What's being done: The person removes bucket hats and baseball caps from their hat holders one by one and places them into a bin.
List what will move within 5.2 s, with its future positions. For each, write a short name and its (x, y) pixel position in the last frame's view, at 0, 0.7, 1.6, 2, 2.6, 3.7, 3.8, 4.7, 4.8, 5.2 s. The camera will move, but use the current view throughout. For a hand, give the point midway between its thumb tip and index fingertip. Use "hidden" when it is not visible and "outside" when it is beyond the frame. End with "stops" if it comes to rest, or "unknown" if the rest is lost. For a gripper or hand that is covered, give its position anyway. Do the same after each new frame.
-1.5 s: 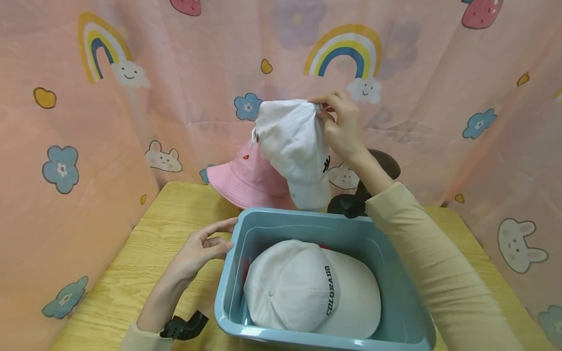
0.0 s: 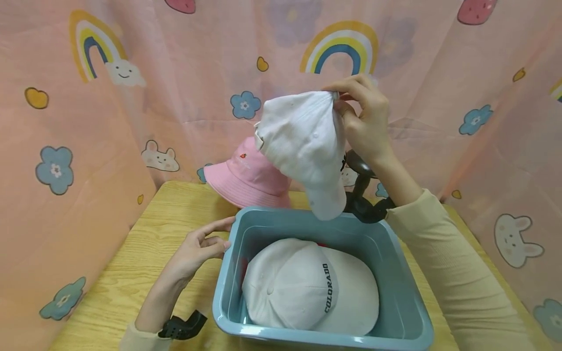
white baseball cap with NY logo: (305, 147) (306, 161) (321, 181) (328, 192) (341, 212) (345, 244) (343, 246) (326, 263) (324, 265) (314, 269)
right hand: (340, 97) (345, 111) (372, 132) (382, 143) (394, 159) (388, 198) (385, 201) (355, 218) (349, 219) (333, 225)

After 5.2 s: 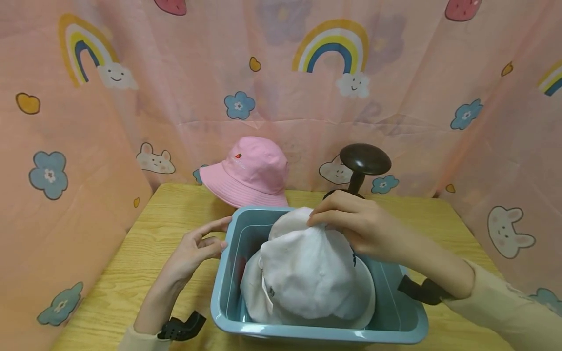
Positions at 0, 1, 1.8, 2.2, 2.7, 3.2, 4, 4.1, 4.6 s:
white baseball cap with NY logo: (308, 265) (296, 277) (295, 277) (295, 276) (294, 278) (294, 280) (296, 280) stops
right hand: (326, 222) (304, 238) (295, 268) (291, 277) unknown

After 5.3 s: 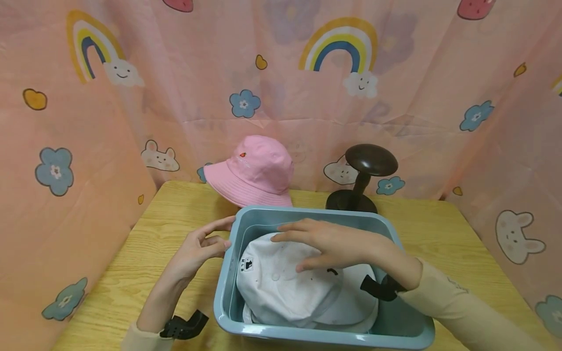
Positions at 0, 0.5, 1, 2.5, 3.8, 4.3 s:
right hand: (292, 253) (289, 238) (289, 220) (288, 158) (277, 143) (274, 142)

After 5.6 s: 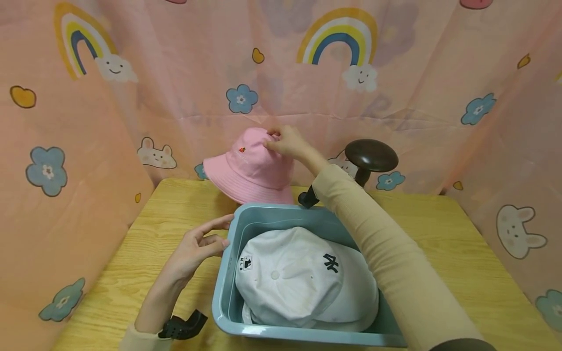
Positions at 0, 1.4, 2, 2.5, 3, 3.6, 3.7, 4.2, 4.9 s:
pink bucket hat: (253, 168) (262, 160) (268, 156) (275, 154) (281, 153) (291, 153) (292, 154) (293, 160) (300, 173)
right hand: (273, 140) (274, 126) (284, 117) (293, 115) (302, 111) (319, 111) (322, 111) (329, 117) (342, 130)

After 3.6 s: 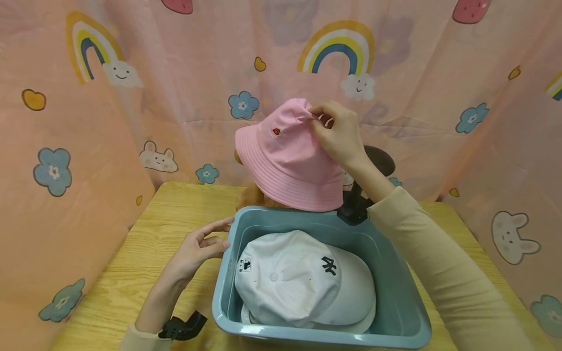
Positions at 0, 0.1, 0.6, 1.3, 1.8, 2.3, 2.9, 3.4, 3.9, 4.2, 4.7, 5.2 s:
pink bucket hat: (291, 157) (292, 157) (293, 163) (300, 175) (303, 188) (307, 209) (312, 252) (312, 258) (310, 263) (308, 264) (305, 268) (300, 272)
right hand: (318, 117) (321, 117) (327, 122) (340, 135) (348, 150) (353, 172) (353, 205) (350, 213) (340, 222) (332, 228) (319, 240) (302, 277)

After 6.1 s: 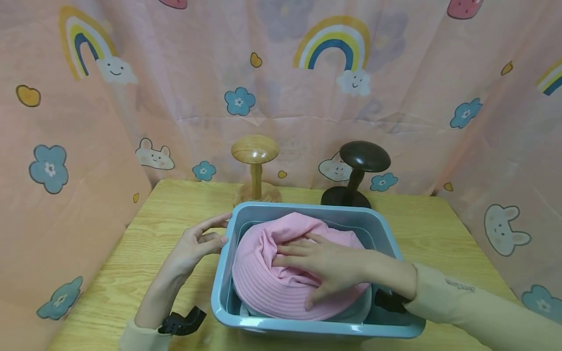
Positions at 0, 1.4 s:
right hand: (295, 283) (301, 270)

